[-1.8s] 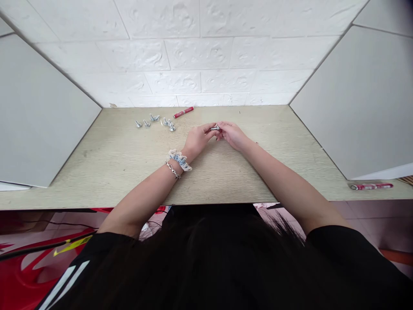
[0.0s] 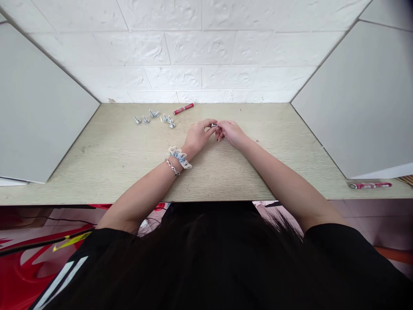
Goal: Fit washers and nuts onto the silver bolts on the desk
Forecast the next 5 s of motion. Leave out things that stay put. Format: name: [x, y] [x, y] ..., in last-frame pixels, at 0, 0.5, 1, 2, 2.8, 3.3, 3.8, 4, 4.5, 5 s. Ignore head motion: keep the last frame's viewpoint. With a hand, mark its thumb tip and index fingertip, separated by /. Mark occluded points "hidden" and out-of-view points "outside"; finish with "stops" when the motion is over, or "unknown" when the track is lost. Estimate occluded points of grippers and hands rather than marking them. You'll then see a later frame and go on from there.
right hand: [215, 123]/[216, 131] [216, 123]/[215, 131] [215, 122]/[214, 131] [215, 125]/[215, 128] [218, 130]/[216, 127] [214, 114]/[214, 129] [213, 116]/[214, 132] [213, 118]/[213, 131] [213, 120]/[213, 130] [215, 125]/[215, 128]

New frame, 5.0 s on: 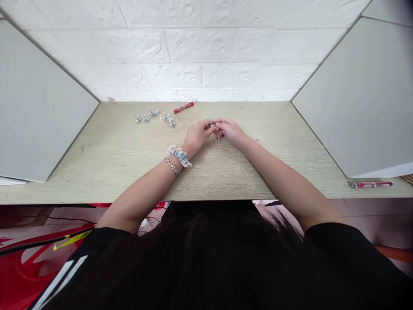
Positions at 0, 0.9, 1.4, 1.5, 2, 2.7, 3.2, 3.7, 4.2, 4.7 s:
right hand: [215, 124]/[215, 127] [212, 113]/[214, 131] [213, 121]/[215, 129] [213, 120]/[216, 128] [217, 110]/[219, 132] [214, 121]/[214, 126] [217, 111]/[216, 134] [217, 112]/[217, 134] [215, 113]/[214, 131] [214, 115]/[212, 131]

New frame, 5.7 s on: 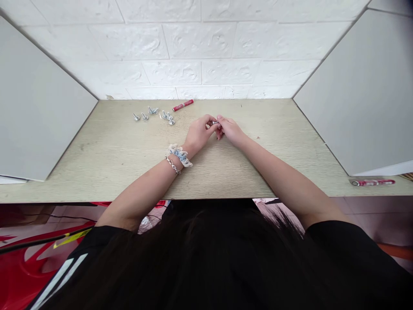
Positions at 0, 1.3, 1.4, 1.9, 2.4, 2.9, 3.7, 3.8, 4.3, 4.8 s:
right hand: [213, 110]/[216, 128] [213, 110]/[215, 127] [212, 111]/[213, 125] [214, 115]/[217, 119] [217, 105]/[220, 128] [212, 112]/[216, 124] [215, 115]/[217, 119] [215, 109]/[218, 123] [214, 107]/[216, 127] [213, 113]/[217, 123]

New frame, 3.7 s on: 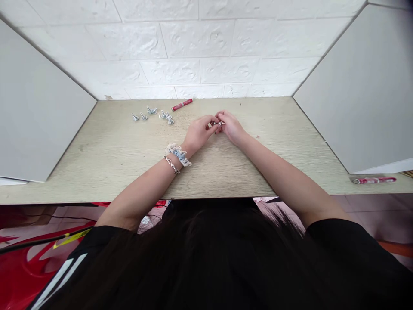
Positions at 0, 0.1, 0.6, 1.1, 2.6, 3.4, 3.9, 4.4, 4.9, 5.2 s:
silver bolt: [216, 123] [219, 125] [216, 123] [212, 121] [210, 118] [210, 118] [210, 118] [202, 114] [209, 123] [209, 122]
silver nut: [221, 123] [223, 125] [219, 123] [216, 121] [218, 119] [216, 126] [215, 130] stops
thin silver washer: hidden hidden hidden hidden hidden hidden [213, 118] [223, 122] stops
left hand: [218, 125]/[218, 125] [220, 126]/[221, 126] [217, 123]/[218, 123] [216, 121]/[216, 122] [208, 114]/[209, 120] [215, 121]/[211, 125] [210, 124]/[214, 116] [200, 112]/[201, 116] [208, 119]/[208, 122] [207, 118]/[208, 122]
right hand: [214, 114]/[216, 119] [214, 108]/[217, 122] [213, 106]/[215, 126] [212, 112]/[216, 122] [215, 119]/[216, 118] [209, 130]/[210, 131] [214, 123]/[209, 127] [230, 121]/[227, 117] [221, 125]/[219, 119] [221, 125]/[220, 124]

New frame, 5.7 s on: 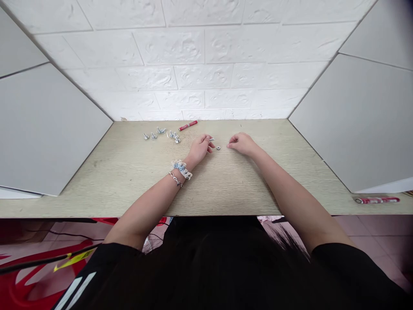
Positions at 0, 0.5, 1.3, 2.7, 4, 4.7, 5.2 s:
silver nut: [218, 148] [218, 148] [218, 148] hidden hidden [216, 148] [218, 139]
thin silver washer: [228, 146] [227, 140] [217, 138] [220, 139] [219, 144] [207, 134] [213, 139]
left hand: [208, 137]/[212, 141] [208, 137]/[212, 140] [215, 136]/[214, 139] [219, 142]/[221, 140] [221, 139]/[222, 145] [204, 130]/[209, 135] [216, 141]/[217, 146]
right hand: [227, 146]/[229, 145] [226, 143]/[225, 140] [216, 140]/[217, 138] [218, 136]/[217, 139] [219, 140]/[216, 139] [216, 150]/[213, 150] [220, 140]/[217, 140]

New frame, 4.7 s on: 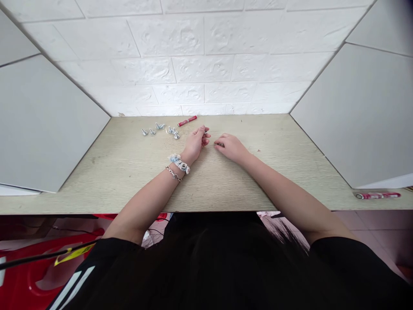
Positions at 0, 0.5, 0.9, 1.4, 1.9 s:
silver bolt: [206, 129] [213, 135] stops
silver nut: [216, 144] [218, 134] stops
thin silver washer: [206, 129] [213, 135] hidden hidden hidden
left hand: [203, 125]/[208, 130] [216, 137]/[216, 141] [216, 139]/[217, 145] stops
right hand: [216, 146]/[213, 146] [220, 136]/[217, 136] [217, 137]/[213, 138] [216, 137]/[215, 140] [217, 138]/[217, 140]

